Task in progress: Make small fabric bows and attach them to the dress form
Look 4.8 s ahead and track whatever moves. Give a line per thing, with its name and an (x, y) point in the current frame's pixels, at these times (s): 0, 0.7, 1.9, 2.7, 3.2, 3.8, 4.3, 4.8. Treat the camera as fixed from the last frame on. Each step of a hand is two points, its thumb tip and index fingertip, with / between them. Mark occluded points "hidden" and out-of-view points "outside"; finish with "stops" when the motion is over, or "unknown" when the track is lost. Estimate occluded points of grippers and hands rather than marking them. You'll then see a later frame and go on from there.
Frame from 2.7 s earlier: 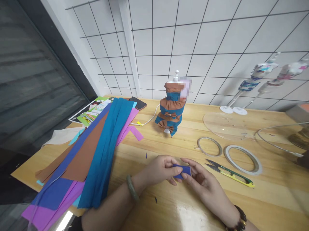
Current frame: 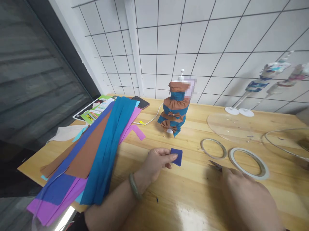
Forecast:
small dark blue fabric piece: (177, 157) (180, 164) (186, 172) (184, 167) (185, 168) (184, 169) (183, 169) (179, 160)
yellow and black thread snips: (220, 168) hidden (208, 173) (209, 171) (207, 171) (206, 174) (206, 176) (202, 177)
left hand: (178, 156)/(176, 157) (182, 164)/(180, 163) (188, 180)/(187, 166) (190, 181)/(189, 164) (190, 182)/(190, 168) (188, 175)/(187, 173) (188, 176)/(185, 174) (182, 164)/(181, 164)

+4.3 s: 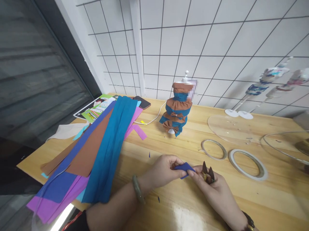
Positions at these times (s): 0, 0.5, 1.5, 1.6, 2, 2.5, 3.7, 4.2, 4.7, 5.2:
small dark blue fabric piece: (185, 169) (181, 160) (186, 164) (185, 164) (185, 164) (178, 156) (193, 175) (197, 190) (199, 198) (193, 180)
yellow and black thread snips: (209, 175) (205, 176) (196, 178) (196, 179) (197, 179) (198, 180) (199, 181) (200, 193) (200, 193) (202, 182)
left hand: (191, 175)/(187, 174) (185, 163)/(183, 164) (189, 167)/(187, 169) (189, 167)/(187, 169) (189, 167)/(186, 168) (182, 157)/(181, 158) (194, 179)/(187, 178) (196, 194)/(194, 197) (199, 204)/(196, 201) (197, 186)/(191, 185)

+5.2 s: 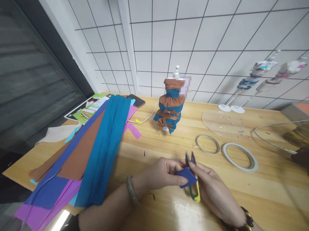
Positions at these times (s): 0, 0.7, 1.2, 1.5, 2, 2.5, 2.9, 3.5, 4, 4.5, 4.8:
small dark blue fabric piece: (186, 176) (175, 156) (179, 160) stops
yellow and black thread snips: (194, 179) (187, 176) (188, 176) (187, 176) (187, 175) (186, 174) (185, 174) (185, 171) stops
left hand: (190, 183)/(185, 181) (179, 158)/(176, 160) (183, 162)/(179, 165) stops
right hand: (190, 162)/(182, 165) (186, 165)/(177, 170) (186, 165)/(184, 180) (186, 165)/(185, 182) (186, 164)/(185, 180) (185, 165)/(179, 177) (184, 164)/(181, 178) (185, 164)/(182, 179) (183, 165)/(181, 179) (184, 164)/(185, 180) (183, 163)/(185, 180)

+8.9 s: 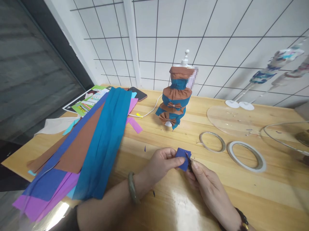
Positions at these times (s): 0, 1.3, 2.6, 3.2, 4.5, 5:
left hand: (187, 160)/(187, 160) (184, 162)/(184, 164) (182, 161)/(180, 164) (183, 161)/(180, 166) (184, 161)/(182, 165) (183, 162)/(180, 168)

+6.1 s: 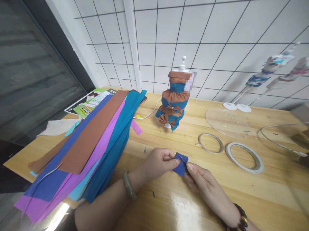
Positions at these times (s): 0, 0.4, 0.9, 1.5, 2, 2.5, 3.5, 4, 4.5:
left hand: (181, 162)/(178, 165) (181, 164)/(178, 167) (182, 163)/(179, 166) (184, 166)/(179, 170) (186, 167)/(180, 171) (186, 167)/(181, 172) (186, 167)/(183, 173) stops
right hand: (187, 163)/(192, 181) (186, 164)/(191, 180) (185, 164)/(189, 182) (186, 162)/(183, 177) (187, 163)/(184, 178) (187, 163)/(186, 179) (187, 163)/(190, 181) stops

